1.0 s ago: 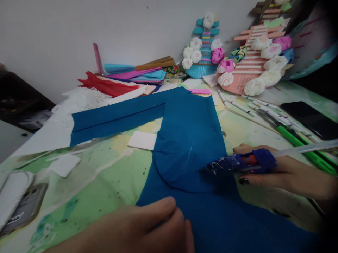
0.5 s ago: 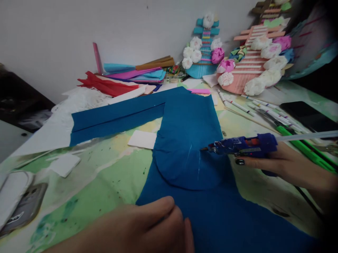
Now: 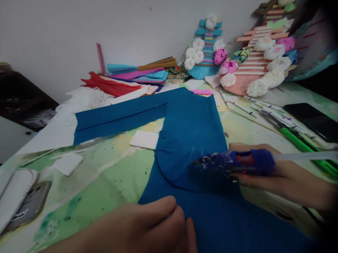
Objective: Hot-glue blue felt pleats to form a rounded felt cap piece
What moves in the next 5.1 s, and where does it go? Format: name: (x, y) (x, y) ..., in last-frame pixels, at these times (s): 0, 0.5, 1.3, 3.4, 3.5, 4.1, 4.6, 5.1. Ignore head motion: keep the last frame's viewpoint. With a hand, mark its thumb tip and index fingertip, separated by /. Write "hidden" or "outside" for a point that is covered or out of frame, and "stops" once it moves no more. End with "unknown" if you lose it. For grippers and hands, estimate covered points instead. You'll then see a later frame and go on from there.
blue hot glue gun: (240, 162) (214, 164) (195, 168) (260, 136) (252, 135) (236, 134) (233, 138) (232, 136)
blue felt sheet with white foam handle: (192, 176) (189, 175) (187, 173) (200, 150) (199, 150) (195, 149) stops
left hand: (180, 232)/(184, 224) (180, 228)/(180, 227) (184, 237)/(185, 229) (177, 144)/(173, 143) (176, 144)/(172, 144) (174, 144)/(167, 145) (172, 142)/(169, 145) (170, 140)/(168, 141)
right hand: (233, 174)/(223, 157) (208, 174)/(209, 176) (190, 177)/(193, 179) (235, 152)/(234, 143) (231, 152)/(231, 141) (221, 147)/(223, 141) (221, 147)/(225, 142) (224, 148)/(225, 141)

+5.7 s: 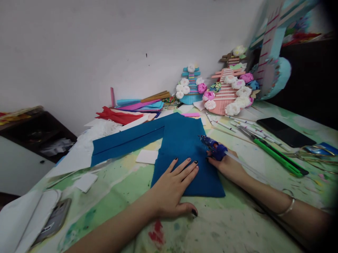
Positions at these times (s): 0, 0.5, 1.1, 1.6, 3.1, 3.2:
blue hot glue gun: (215, 149) (217, 148) (229, 141) (227, 143) (247, 133) (254, 129)
blue felt sheet with white foam handle: (186, 158) (185, 158) (185, 159) (184, 161) (185, 171) (192, 170)
left hand: (201, 215)/(202, 169) (204, 222)/(208, 178) (178, 123)/(180, 118) (183, 118)/(181, 117) (153, 183)/(153, 154) (166, 193)/(159, 161)
right hand: (210, 157)/(209, 152) (210, 156)/(210, 151) (218, 148)/(215, 146) (218, 148)/(219, 143) (231, 140)/(232, 136) (238, 136)/(238, 133)

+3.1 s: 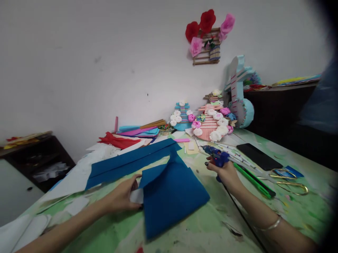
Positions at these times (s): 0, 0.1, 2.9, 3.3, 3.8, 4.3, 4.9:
blue hot glue gun: (218, 156) (221, 153) hidden (171, 178) (159, 195) (159, 196) (167, 207)
blue felt sheet with white foam handle: (172, 193) (177, 191) (174, 185) (151, 204) (152, 210) stops
left hand: (140, 205)/(144, 176) (151, 216)/(148, 183) (148, 173)/(152, 163) (129, 179)/(131, 180) (127, 183)/(129, 182) (126, 188)/(128, 185) (126, 187)/(128, 184)

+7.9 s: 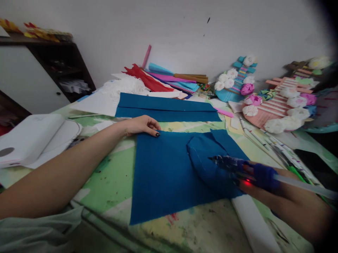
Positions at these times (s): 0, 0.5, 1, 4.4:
blue hot glue gun: (248, 171) (254, 174) (261, 177) (256, 164)

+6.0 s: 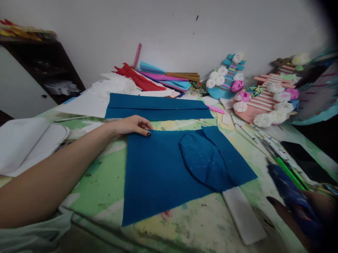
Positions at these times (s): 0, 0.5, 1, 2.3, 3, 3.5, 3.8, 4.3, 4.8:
blue felt sheet with white foam handle: (180, 168) (180, 167) (181, 165) (205, 198) (232, 188) (220, 177) (218, 177) stops
left hand: (151, 135)/(152, 131) (150, 136)/(154, 130) (149, 133)/(156, 128) (137, 184)/(161, 173) (209, 147)/(205, 144) (203, 143)/(199, 141) (201, 144)/(199, 143) (196, 148)/(186, 143) (202, 146)/(209, 138)

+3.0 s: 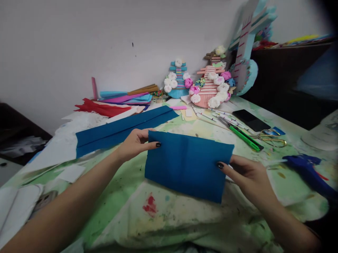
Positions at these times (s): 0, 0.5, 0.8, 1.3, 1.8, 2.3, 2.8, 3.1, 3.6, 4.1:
left hand: (161, 145)/(161, 143) (166, 142)/(165, 141) (166, 143)/(167, 143) (167, 147)/(158, 147) (167, 144)/(169, 136) (198, 186)/(205, 161) (195, 180)/(203, 155) (197, 189)/(207, 164) (189, 174)/(196, 150) (183, 163)/(186, 143)
right hand: (218, 165)/(213, 162) (212, 152)/(211, 159) (210, 151)/(213, 160) (210, 154)/(215, 160) (209, 155)/(214, 160) (210, 153)/(214, 158) (223, 146)/(223, 147) (223, 151)/(218, 148) (203, 164)/(196, 150) (211, 158)/(205, 150)

